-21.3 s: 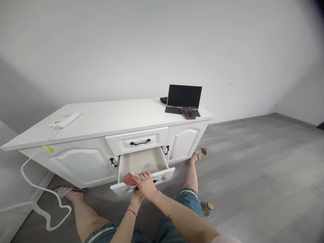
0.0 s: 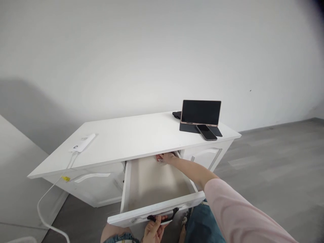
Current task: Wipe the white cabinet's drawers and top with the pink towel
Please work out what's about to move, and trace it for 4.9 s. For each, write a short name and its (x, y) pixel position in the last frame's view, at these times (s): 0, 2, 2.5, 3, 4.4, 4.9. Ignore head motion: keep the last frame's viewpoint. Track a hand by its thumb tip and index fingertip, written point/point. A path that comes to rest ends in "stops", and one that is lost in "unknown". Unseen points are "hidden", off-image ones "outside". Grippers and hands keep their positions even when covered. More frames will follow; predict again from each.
pink towel: hidden (158, 196) (101, 235) (170, 191) (155, 197) (178, 196)
white drawer with black handle: (160, 211) hidden hidden (156, 193) (157, 193) (155, 190)

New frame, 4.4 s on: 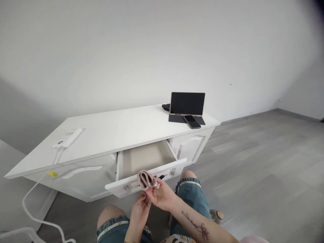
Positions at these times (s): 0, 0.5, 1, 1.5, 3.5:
pink towel: (147, 180) (167, 177) (184, 175) (182, 189) hidden
white drawer with black handle: (149, 179) (147, 177) (144, 165) (143, 154) (144, 153)
left hand: (145, 197)/(143, 192) (149, 179)/(148, 179) (147, 166)/(146, 168) (145, 156)/(144, 157) (156, 211)/(155, 212)

